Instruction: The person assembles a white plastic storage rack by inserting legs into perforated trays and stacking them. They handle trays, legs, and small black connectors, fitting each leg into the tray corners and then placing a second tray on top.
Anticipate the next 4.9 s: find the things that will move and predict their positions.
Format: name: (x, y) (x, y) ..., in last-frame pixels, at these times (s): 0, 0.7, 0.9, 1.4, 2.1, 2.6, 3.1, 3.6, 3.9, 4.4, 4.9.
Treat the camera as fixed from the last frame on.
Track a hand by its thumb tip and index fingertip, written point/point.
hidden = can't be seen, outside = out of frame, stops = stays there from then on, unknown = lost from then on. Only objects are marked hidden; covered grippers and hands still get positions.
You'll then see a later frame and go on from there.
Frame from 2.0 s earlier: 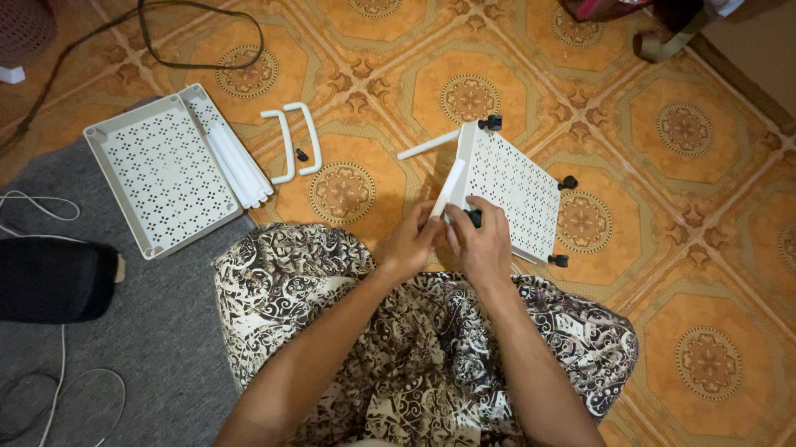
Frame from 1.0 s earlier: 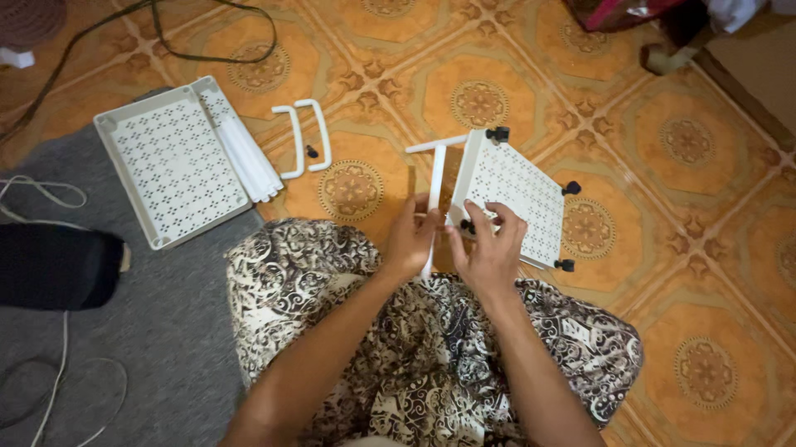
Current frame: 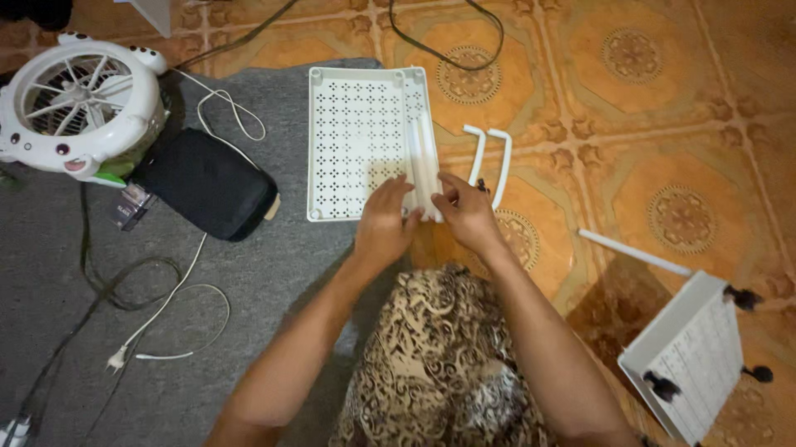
white perforated tray with black wheels: (688, 358) (688, 358) (688, 358) (688, 358) (729, 356) (720, 350) (735, 384) (728, 376) (730, 377) (723, 373) (717, 368)
white plastic leg tube: (634, 252) (634, 252) (634, 252) (634, 252) (634, 252) (682, 209) (714, 235) (688, 232) (677, 238) (656, 237) (656, 234)
left hand: (418, 211)/(409, 185) (414, 211)/(413, 188) (420, 211)/(417, 185) (587, 253)/(591, 214) (667, 313)/(683, 294) (761, 359)/(762, 320) (784, 377)/(775, 368) (762, 294)/(778, 265) (759, 294)/(766, 280) (738, 276)/(715, 268) (730, 292)/(725, 252)
right hand: (434, 195)/(440, 175) (432, 192)/(429, 182) (443, 189)/(442, 179) (628, 256)/(650, 235) (711, 304)/(760, 286) outside outside outside outside (794, 362)/outside (786, 359)/outside

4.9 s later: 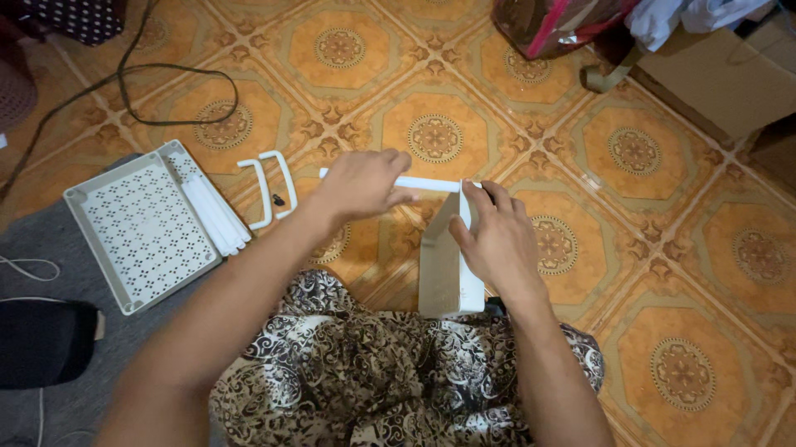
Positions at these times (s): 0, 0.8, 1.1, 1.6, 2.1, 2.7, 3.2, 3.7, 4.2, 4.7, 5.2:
white plastic leg tube: (389, 180) (387, 191) (389, 189) (389, 192) (388, 187) (388, 189) (388, 190) (396, 208) (411, 229) (416, 223) (310, 192)
left hand: (412, 198)/(397, 172) (393, 191)/(387, 192) (398, 199)/(390, 183) (395, 198)/(386, 191) (381, 193)/(386, 184) (385, 200)/(383, 187) (380, 194)/(374, 177) (393, 229)/(395, 214) (405, 246)/(403, 231) (410, 239)/(414, 230) (307, 234)/(291, 214)
right hand: (454, 221)/(469, 184) (451, 232)/(468, 192) (453, 233)/(470, 195) (452, 232)/(469, 195) (453, 229)/(469, 194) (451, 226)/(468, 191) (477, 220)/(490, 185) (528, 220)/(534, 199) (511, 238)/(517, 222) (453, 242)/(453, 224) (321, 257)/(317, 235)

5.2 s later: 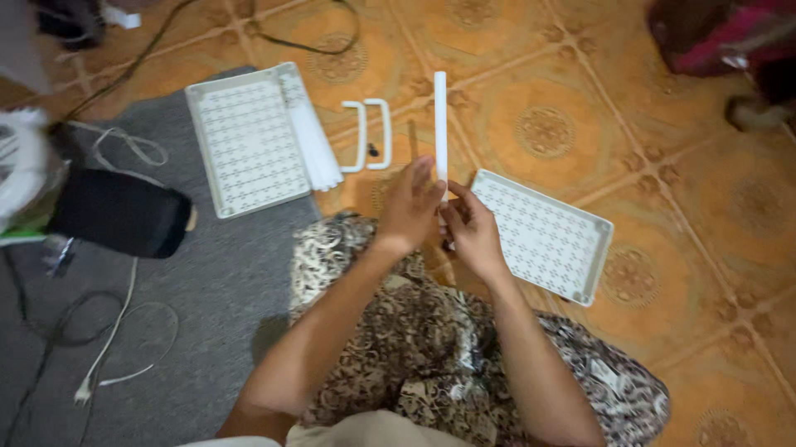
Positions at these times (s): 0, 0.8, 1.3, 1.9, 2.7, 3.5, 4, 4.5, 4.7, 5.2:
white perforated tray with black wheels: (541, 237) (541, 237) (541, 237) (541, 237) (527, 229) (519, 195) (530, 201) (518, 209) stops
white plastic leg tube: (442, 143) (293, 152) (294, 152) hidden hidden hidden hidden hidden hidden hidden
left hand: (442, 182)/(427, 158) (289, 191)/(275, 174) (302, 201)/(292, 178) (313, 178)/(296, 153) (473, 225)/(466, 200) (450, 197)/(450, 179) (470, 201)/(463, 180) (344, 159)/(332, 135) (301, 180)/(295, 160) (322, 197)/(322, 174)
right hand: (443, 208)/(443, 187) (313, 184)/(316, 164) (307, 182)/(314, 165) (337, 175)/(340, 150) (586, 262)/(615, 245) (573, 254)/(587, 231) (580, 260)/(603, 235) (427, 197)/(435, 173) (369, 191)/(371, 173) (338, 189)/(339, 179)

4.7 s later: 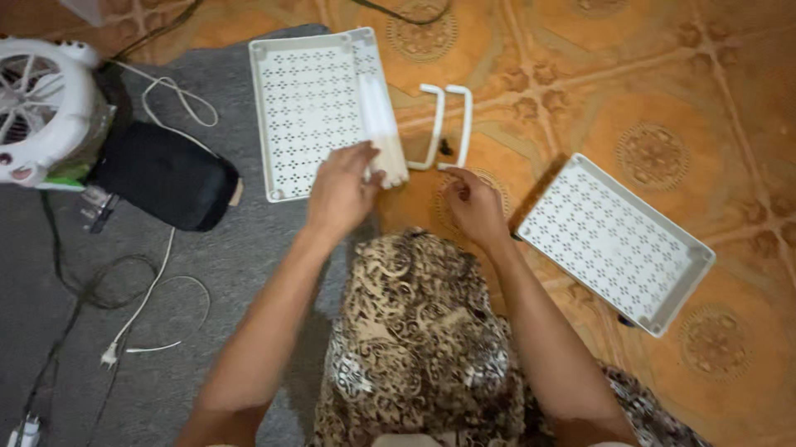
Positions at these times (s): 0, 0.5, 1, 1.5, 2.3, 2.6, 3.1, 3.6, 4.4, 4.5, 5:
white perforated tray with black wheels: (614, 243) (614, 243) (614, 243) (614, 243) (614, 243) (614, 243) (630, 235) (636, 235) stops
white plastic leg tube: hidden (392, 131) (398, 131) (400, 127) (532, 143) (577, 194) (554, 198) (556, 197) (562, 206) stops
left hand: (380, 174)/(376, 150) (391, 188)/(394, 161) (395, 184)/(391, 155) (396, 184)/(391, 154) (539, 176)/(532, 161) (565, 210)/(565, 201) (546, 213)/(554, 200) (544, 215)/(550, 205) (547, 225)/(551, 212) (560, 226)/(559, 203) (556, 224)/(559, 210)
right hand: (448, 192)/(453, 171) (409, 180)/(409, 167) (419, 178)/(414, 170) (421, 179)/(415, 170) (527, 207)/(527, 190) (543, 222)/(540, 211) (537, 228)/(535, 214) (536, 227)/(540, 213) (536, 231)/(538, 226) (538, 232)/(538, 227) (535, 232)/(541, 221)

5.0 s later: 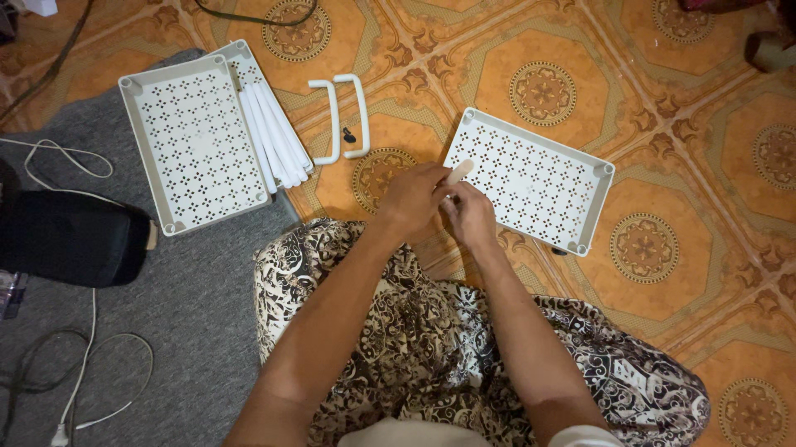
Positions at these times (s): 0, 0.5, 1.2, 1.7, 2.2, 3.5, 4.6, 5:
white perforated tray with black wheels: (527, 181) (528, 181) (527, 180) (529, 180) (524, 159) (521, 146) (525, 162) (525, 162)
white plastic leg tube: (456, 175) (455, 174) (454, 174) (456, 173) (441, 127) (484, 32) (534, 37) (534, 37)
left hand: (447, 189)/(448, 175) (452, 186)/(449, 173) (451, 184)/(447, 168) (451, 183)/(449, 165) (446, 140)/(438, 125) (477, 208)/(475, 178) (372, 164)/(364, 129) (261, 188)/(247, 169)
right hand: (443, 202)/(445, 190) (443, 199)/(442, 193) (441, 200)/(443, 189) (445, 200)/(445, 186) (506, 219)/(509, 207) (487, 229)/(490, 220) (428, 202)/(432, 187) (299, 176)/(305, 162)

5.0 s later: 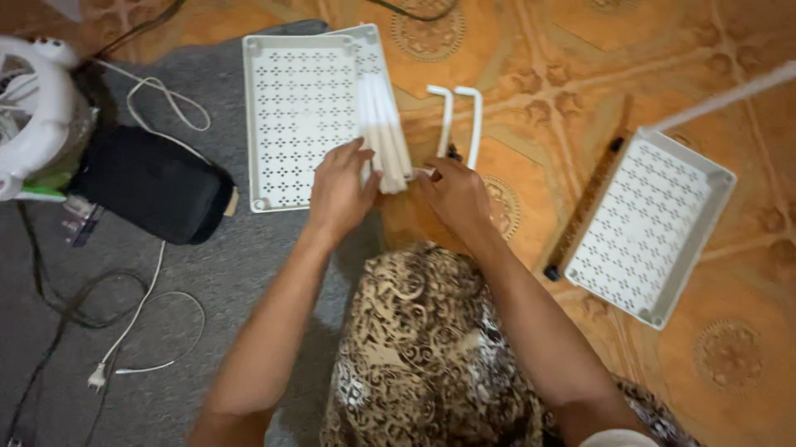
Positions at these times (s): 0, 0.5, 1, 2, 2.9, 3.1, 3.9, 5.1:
white perforated tray with black wheels: (648, 227) (648, 227) (648, 227) (648, 227) (656, 217) (655, 217) (665, 221) (664, 228)
white plastic leg tube: hidden (382, 123) (384, 123) (479, 133) (613, 247) (612, 249) stops
left hand: (378, 175)/(370, 152) (374, 184)/(370, 160) (372, 186)/(370, 162) (490, 168)/(486, 154) (604, 259)/(611, 244) (605, 259)/(615, 245) (602, 264)/(609, 251) (610, 263)/(609, 246)
right hand: (419, 175)/(426, 162) (382, 169)/(396, 154) (384, 170)/(400, 167) (498, 203)/(498, 197) (580, 269)/(582, 253) (579, 266)/(581, 252) (581, 269)/(582, 260) (572, 265)/(573, 258)

